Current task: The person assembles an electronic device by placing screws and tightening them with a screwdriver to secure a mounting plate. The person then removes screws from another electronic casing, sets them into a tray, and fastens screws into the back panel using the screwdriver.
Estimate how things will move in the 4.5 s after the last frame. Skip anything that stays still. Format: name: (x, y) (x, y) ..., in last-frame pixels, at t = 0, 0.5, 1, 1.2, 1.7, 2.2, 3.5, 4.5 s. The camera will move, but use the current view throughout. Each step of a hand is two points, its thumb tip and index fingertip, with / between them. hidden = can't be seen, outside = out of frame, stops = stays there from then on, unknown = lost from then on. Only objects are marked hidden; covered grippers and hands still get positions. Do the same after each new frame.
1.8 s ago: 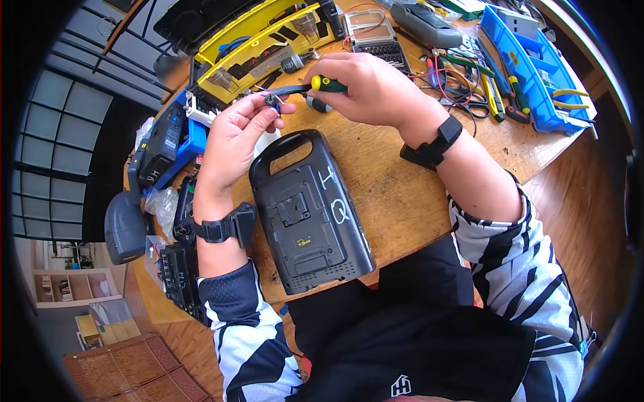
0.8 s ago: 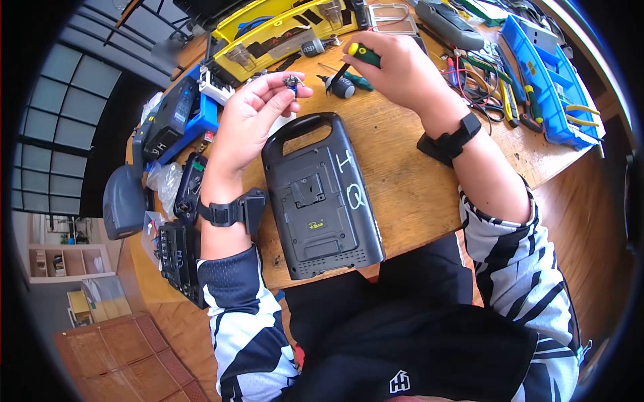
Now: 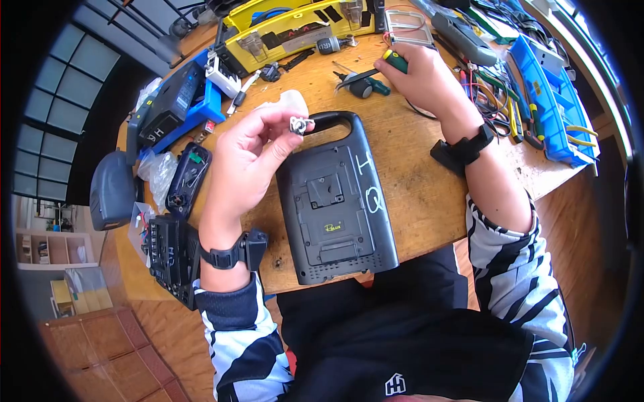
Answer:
green and yellow screwdriver: (392, 62) (392, 63) (386, 78) (372, 106) (378, 107) (368, 122) (361, 124) (360, 123)
small blue and metal connector: (299, 126) (312, 138) (315, 138) (315, 138) (317, 134) stops
left hand: (296, 137)/(300, 114) (313, 151)/(311, 128) (317, 152)/(315, 128) (318, 151)/(314, 125) (317, 147)/(308, 126) (321, 146)/(313, 126) (317, 144)/(313, 128) (316, 141)/(310, 128)
right hand: (378, 63)/(389, 53) (379, 66)/(391, 54) (360, 82)/(364, 70) (348, 116)/(341, 100) (343, 129)/(337, 108) (340, 134)/(334, 121) (348, 140)/(336, 121) (348, 138)/(336, 123)

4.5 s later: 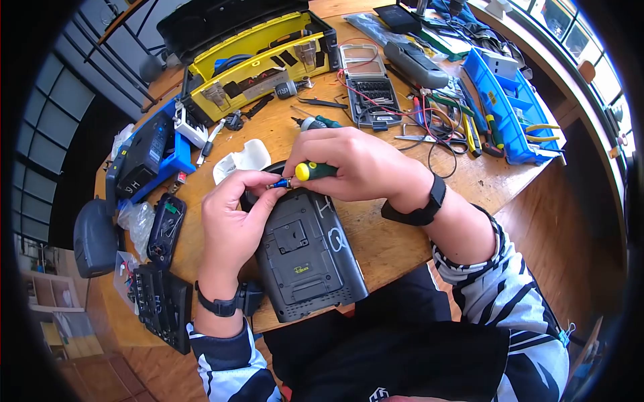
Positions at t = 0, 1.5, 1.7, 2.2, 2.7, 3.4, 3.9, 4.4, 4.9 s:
green and yellow screwdriver: (316, 171) (321, 148) (318, 159) (317, 166) (316, 172) (325, 139) (322, 143) stops
small blue and metal connector: (281, 184) (224, 152) (224, 143) (236, 135) stops
left hand: (279, 190)/(273, 179) (226, 157)/(220, 150) (221, 147)/(218, 141) (239, 165)/(233, 151) (278, 189)/(279, 179) (294, 237)/(299, 229) (301, 250)/(303, 237) stops
right hand: (307, 185)/(294, 173) (310, 155)/(303, 144) (312, 166)/(298, 153) (309, 175)/(293, 160) (295, 192)/(291, 168) (297, 151)/(304, 140) (298, 155)/(302, 143) (299, 158)/(303, 145) (298, 160)/(301, 140)

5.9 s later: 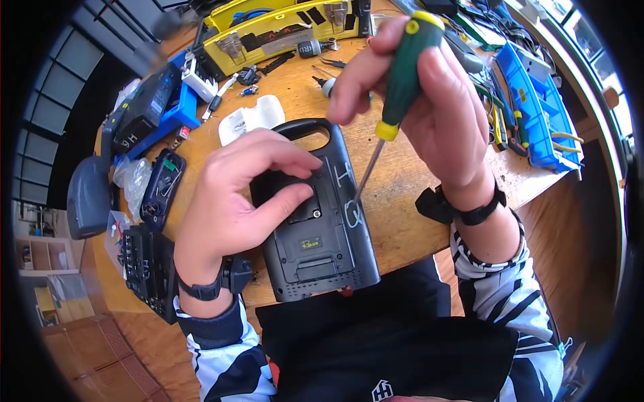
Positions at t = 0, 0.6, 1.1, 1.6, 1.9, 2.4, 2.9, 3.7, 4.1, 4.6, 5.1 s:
green and yellow screwdriver: (395, 106) (273, 144) (271, 179) (263, 186) (277, 182) (304, 175) (325, 193) (298, 195) (299, 196) (294, 185) (318, 200)
left hand: (299, 185)/(301, 167) (315, 208)/(308, 196) (311, 222)/(315, 197) (313, 222)/(315, 193) (313, 221)/(316, 190) (312, 218)/(306, 203) (313, 219)/(306, 202) (309, 215)/(317, 203) (311, 218)/(323, 204) (306, 216)/(318, 208) (317, 227)/(323, 216)
right hand: (436, 51)/(369, 33) (282, 161)/(259, 119) (292, 199)/(250, 163) (280, 213)/(233, 173) (300, 194)/(259, 161) (335, 195)/(264, 186) (333, 214)/(309, 169) (337, 226)/(285, 174) (324, 236)/(264, 194) (314, 233)/(283, 158) (307, 273)/(315, 155)

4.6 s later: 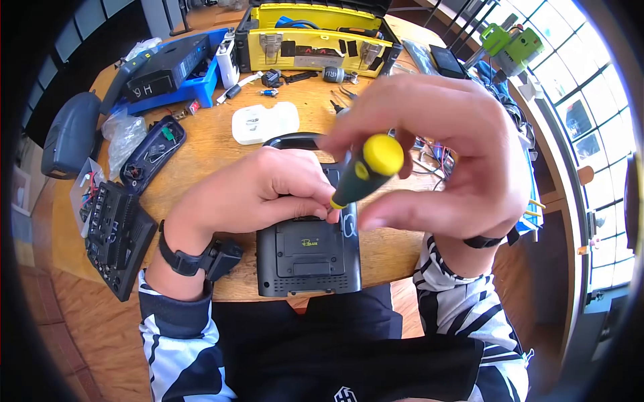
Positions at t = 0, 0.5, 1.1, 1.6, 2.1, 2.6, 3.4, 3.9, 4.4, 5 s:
green and yellow screwdriver: (360, 176) (379, 191) (379, 199) (374, 190) hidden hidden (348, 208) (365, 262) stops
black battery charger with handle marked HQ: (308, 221) (308, 221) (308, 221) (308, 221) (308, 221) (308, 221) (313, 222) (308, 225) (308, 221) (295, 214)
black rectangular battery mounting plate: (107, 227) (107, 227) (107, 227) (107, 227) (107, 227) (107, 227) (107, 227) (107, 227) (107, 227) (112, 209)
left hand: (323, 214)/(334, 209) (331, 225)/(336, 217) (333, 229)/(342, 214) (335, 222)/(339, 202) (306, 241)/(308, 226) (335, 214)/(334, 193) (314, 174)/(335, 182) (316, 171)/(339, 180) (315, 171)/(336, 178) (123, 232)/(70, 201)
right hand: (360, 218)/(363, 153) (341, 253)/(390, 159) (373, 224)/(400, 177) (285, 225)/(372, 178) (355, 274)/(324, 303) (339, 52)/(342, 204) (417, 148)/(375, 153) (319, 285)/(362, 219) (315, 287)/(347, 224) (329, 282)/(339, 245)

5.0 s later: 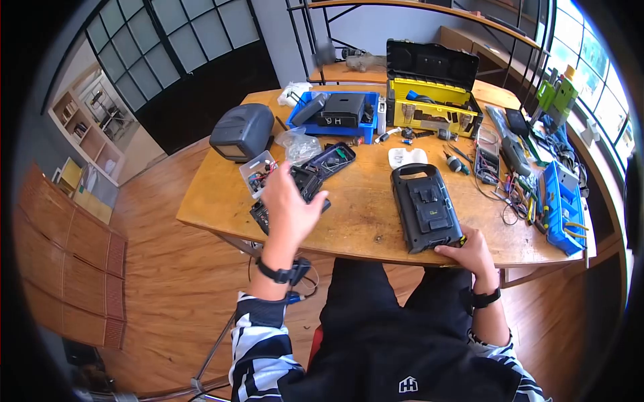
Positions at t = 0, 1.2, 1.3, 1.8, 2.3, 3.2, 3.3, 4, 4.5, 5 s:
green and yellow screwdriver: (462, 239) (463, 242) (463, 243) (464, 236) (425, 236) (395, 208) (417, 198) (485, 171) (478, 176) (479, 177)
black battery charger with handle marked HQ: (426, 206) (426, 208) (426, 207) (428, 207) (391, 208) (348, 185) (348, 186) (348, 186) (348, 186) (363, 185)
black rectangular battery mounting plate: (302, 183) (300, 188) (301, 188) (292, 203) (277, 231) (350, 252) (367, 253) (438, 224) stops
left hand: (322, 193)/(291, 161) (305, 210)/(266, 175) (305, 211)/(267, 177) (303, 223)/(262, 193) (293, 249)/(248, 224) (358, 275)/(327, 234) (372, 276)/(346, 232) (436, 246)/(425, 207) (377, 222)/(337, 189) (368, 208)/(338, 178)
right hand: (439, 249)/(446, 231) (441, 250)/(447, 228) (441, 250)/(446, 227) (441, 245)/(448, 213) (399, 242)/(412, 214) (376, 216)/(391, 205) (401, 201)/(410, 191) (498, 142)/(487, 144) (490, 148)/(478, 149) (489, 149)/(479, 151)

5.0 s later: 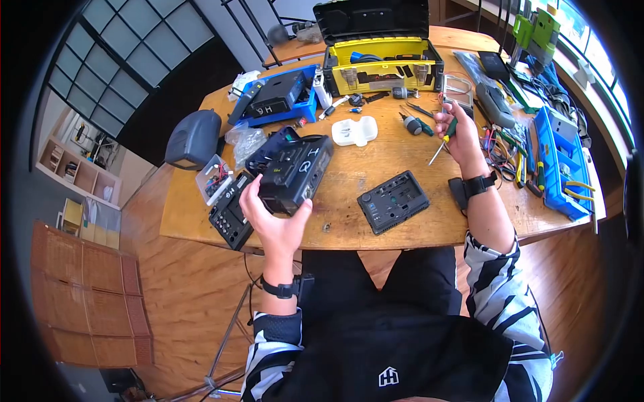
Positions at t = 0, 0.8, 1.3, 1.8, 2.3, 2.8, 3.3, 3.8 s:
black battery charger with handle marked HQ: (297, 174) (205, 181) (171, 223) (186, 210) (195, 208) stops
left hand: (301, 200)/(259, 176) (196, 213)/(170, 202) (173, 229)/(151, 242) (200, 221)/(171, 228) (284, 199)/(280, 188) (294, 188)/(294, 188) (295, 187)/(292, 187) (271, 155)/(268, 153)

